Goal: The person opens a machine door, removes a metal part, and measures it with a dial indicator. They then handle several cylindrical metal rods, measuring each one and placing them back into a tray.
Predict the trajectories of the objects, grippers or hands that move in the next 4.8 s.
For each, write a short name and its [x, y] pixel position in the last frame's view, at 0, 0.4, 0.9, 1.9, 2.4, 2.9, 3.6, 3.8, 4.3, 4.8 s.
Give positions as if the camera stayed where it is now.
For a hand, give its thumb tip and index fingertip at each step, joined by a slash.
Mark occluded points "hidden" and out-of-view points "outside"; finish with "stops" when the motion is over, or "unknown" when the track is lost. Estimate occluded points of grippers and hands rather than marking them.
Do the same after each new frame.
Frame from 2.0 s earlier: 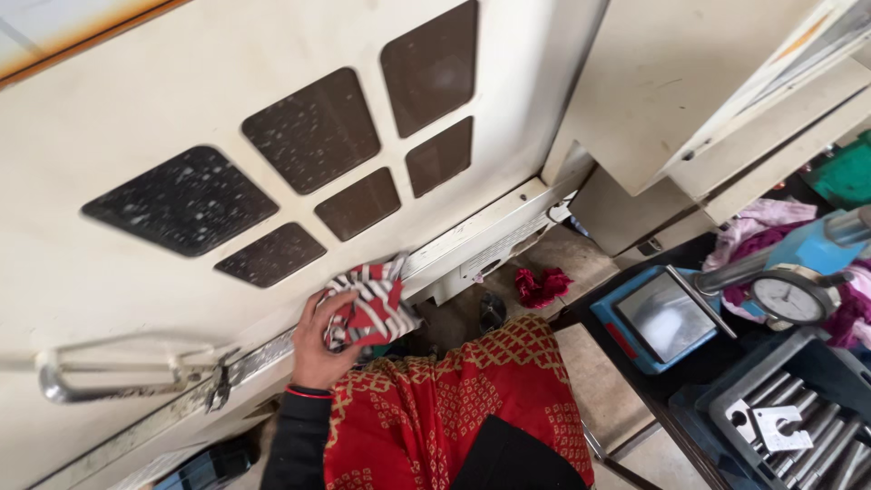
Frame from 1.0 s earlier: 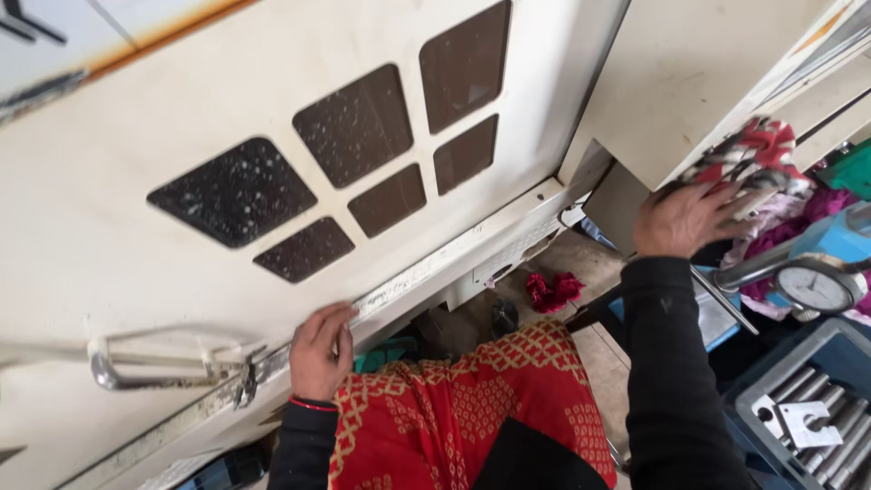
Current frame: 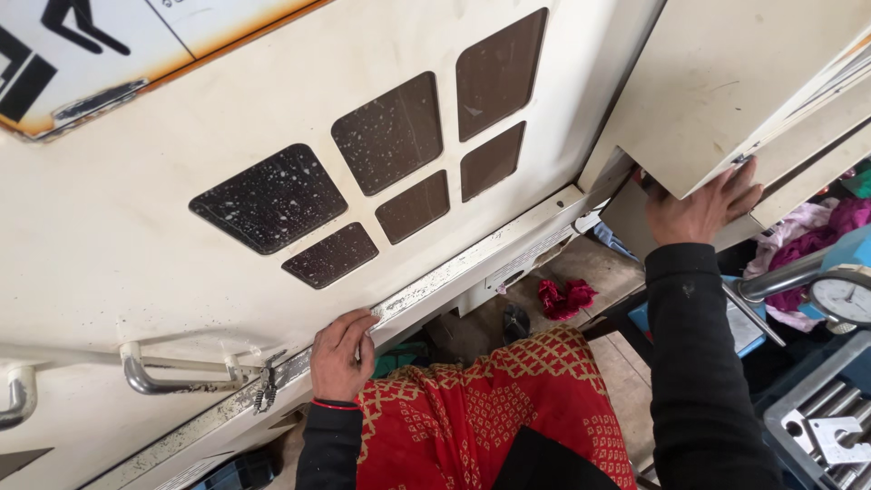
red, white and black striped cloth: [651, 184] [730, 183] hidden [764, 165] stops
purple cloth: [821, 248] [821, 248] [821, 248] [821, 248] outside outside [568, 424] [553, 461] [495, 450] [510, 443]
light pink patterned cloth: [793, 229] [793, 229] [793, 229] [793, 229] [793, 229] [793, 229] [793, 229] [793, 229] [830, 238] outside
left hand: [364, 331]/[374, 318] [367, 330]/[377, 317] [365, 329]/[374, 317] [374, 318]/[384, 307] [388, 320]/[398, 309] [590, 461]/[583, 396] [525, 437]/[523, 372] [516, 442]/[515, 398] [456, 431]/[450, 404] [475, 423]/[475, 399]
right hand: [659, 181]/[710, 140] [655, 221]/[697, 194] [657, 174]/[692, 125] outside [826, 290]/[806, 295] [648, 388]/[630, 377] [582, 437]/[568, 389] [698, 437]/[672, 414] [839, 269]/[860, 247] [791, 217]/[788, 179]

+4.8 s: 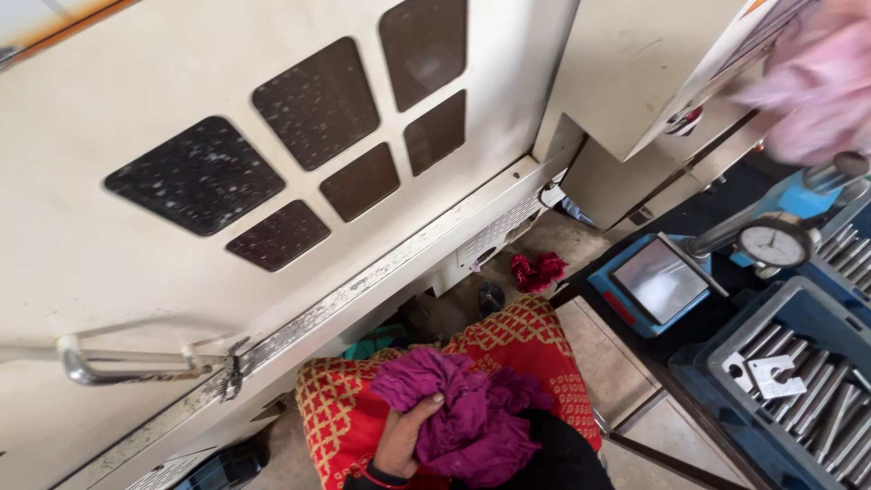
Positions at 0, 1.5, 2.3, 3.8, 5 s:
purple cloth: [460, 412] [433, 411] [391, 387] [814, 297] [747, 252]
light pink patterned cloth: [817, 84] [761, 115] [740, 159] stops
left hand: [436, 399]/[437, 377] [400, 404]/[404, 381] [373, 392]/[379, 365] [386, 395]/[401, 379] [399, 399]/[408, 382]
right hand: [728, 173]/[724, 136] [655, 174]/[703, 132] [424, 381]/[416, 354] [787, 296]/[814, 283] [763, 276]/[780, 262]

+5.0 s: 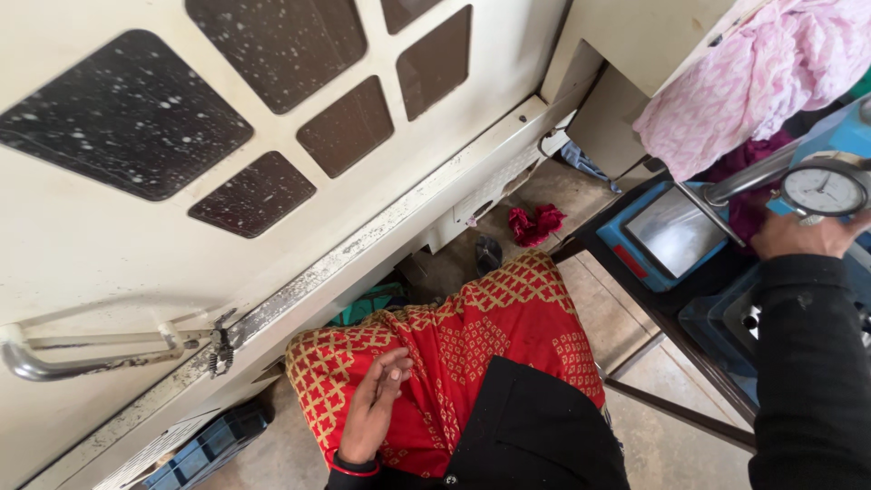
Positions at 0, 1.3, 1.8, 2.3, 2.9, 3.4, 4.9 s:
stepped metal rod: hidden [840, 319] [825, 369] [679, 396] [426, 444] [422, 447] [419, 416]
stepped metal rod: hidden [848, 324] [828, 362] [678, 382] [424, 415] [418, 417] [428, 412]
stepped metal rod: hidden hidden hidden hidden [438, 411] [435, 415] [613, 365]
left hand: [394, 369]/[403, 351] [374, 358]/[382, 338] [384, 362]/[392, 343] [397, 363]/[406, 340] [433, 422]/[413, 411] [428, 429]/[404, 414] [412, 399]/[422, 384]
right hand: [766, 215]/[784, 199] [821, 318]/[849, 321] [854, 313]/outside unknown

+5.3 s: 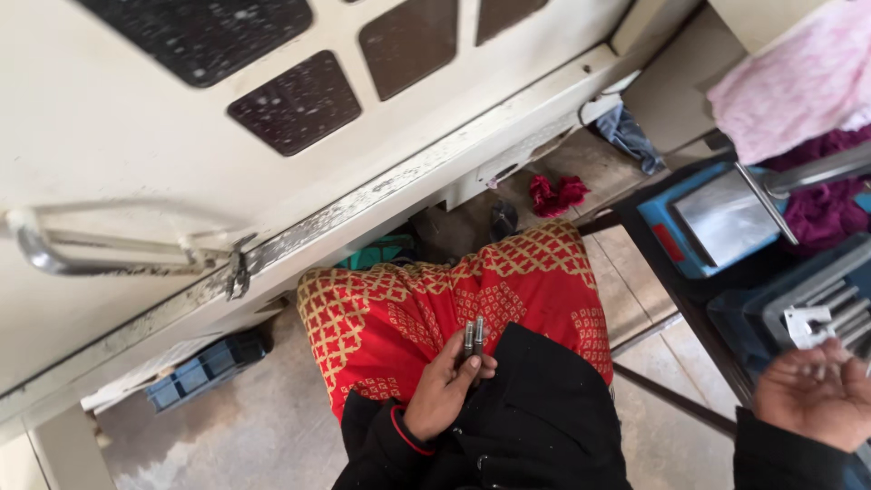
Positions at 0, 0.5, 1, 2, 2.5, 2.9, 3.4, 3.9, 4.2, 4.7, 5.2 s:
stepped metal rod: [468, 351] [436, 350] [376, 348] [368, 368] [320, 441] [328, 451] [324, 417] [162, 476] outside outside outside
stepped metal rod: [479, 350] [445, 346] [384, 337] [380, 362] [329, 429] [335, 436] [331, 395] [273, 330] [34, 264] [42, 251] [33, 250]
cream sliding door with chrome handle: [286, 88] [286, 88] [286, 88] [286, 88] [286, 88] [286, 88] [286, 88] [286, 88] [286, 88] outside outside
left hand: [474, 356]/[479, 331] [442, 345]/[443, 313] [370, 336]/[366, 306] [349, 366]/[356, 348] [289, 435]/[305, 428] [332, 473]/[331, 452] [324, 437]/[325, 416] [154, 449]/[219, 433] outside outside outside
right hand: [859, 363]/[834, 342] [797, 327]/[783, 327] [498, 324]/[482, 319] [405, 382]/[398, 369] [353, 440]/[346, 415] [343, 455]/[327, 432] [341, 407]/[333, 403] [259, 339]/[246, 343] [0, 307]/outside outside outside

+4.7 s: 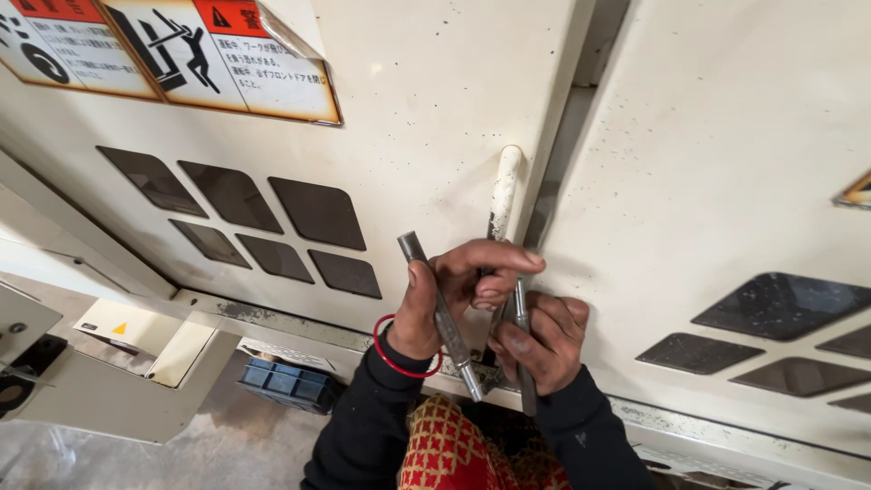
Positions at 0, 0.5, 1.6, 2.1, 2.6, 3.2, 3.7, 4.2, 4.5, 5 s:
stepped metal rod: [441, 316] [385, 322] [319, 298] [318, 301] [315, 298] [330, 297] [331, 299] [330, 302] [332, 311] [324, 308]
stepped metal rod: [524, 346] [535, 351] [541, 356] [541, 357] [543, 352] [552, 360] [560, 379] [554, 374] [541, 366] [544, 379]
cream sliding door with white handle: [299, 177] [245, 179] [191, 174] [203, 193] [200, 188] [225, 171] [234, 173] [198, 181] [184, 191] [191, 190]
cream sliding door with chrome handle: [728, 238] [710, 239] [717, 252] [694, 253] [689, 249] [703, 256] [679, 298] [708, 242] [711, 180] [684, 230]
left hand: [403, 262]/[524, 266] [318, 297]/[431, 261] [265, 285]/[347, 251] [265, 287]/[347, 255] [258, 288]/[342, 255] [273, 283]/[360, 256] [282, 286]/[375, 274] [275, 292]/[368, 271] [272, 297]/[366, 280] [260, 296]/[358, 281]
right hand: [486, 327]/[497, 331] [497, 333]/[504, 338] [506, 337]/[514, 341] [506, 339]/[514, 342] [507, 343]/[513, 340] [518, 345]/[524, 339] [531, 364]/[533, 350] [521, 367]/[523, 349] [507, 360]/[512, 349] [505, 369]/[511, 354]

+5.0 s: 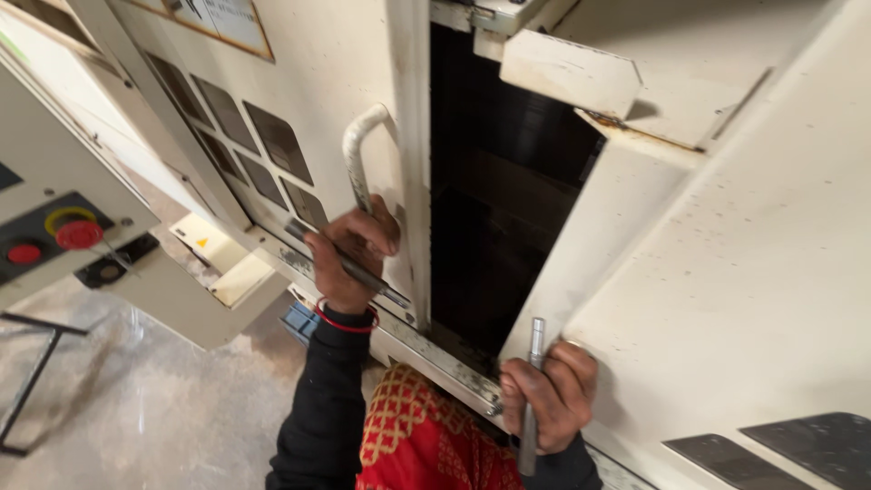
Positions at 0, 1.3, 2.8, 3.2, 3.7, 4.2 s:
cream sliding door with white handle: [279, 129] [293, 129] [287, 140] stops
cream sliding door with chrome handle: [735, 299] [708, 348] [700, 350] stops

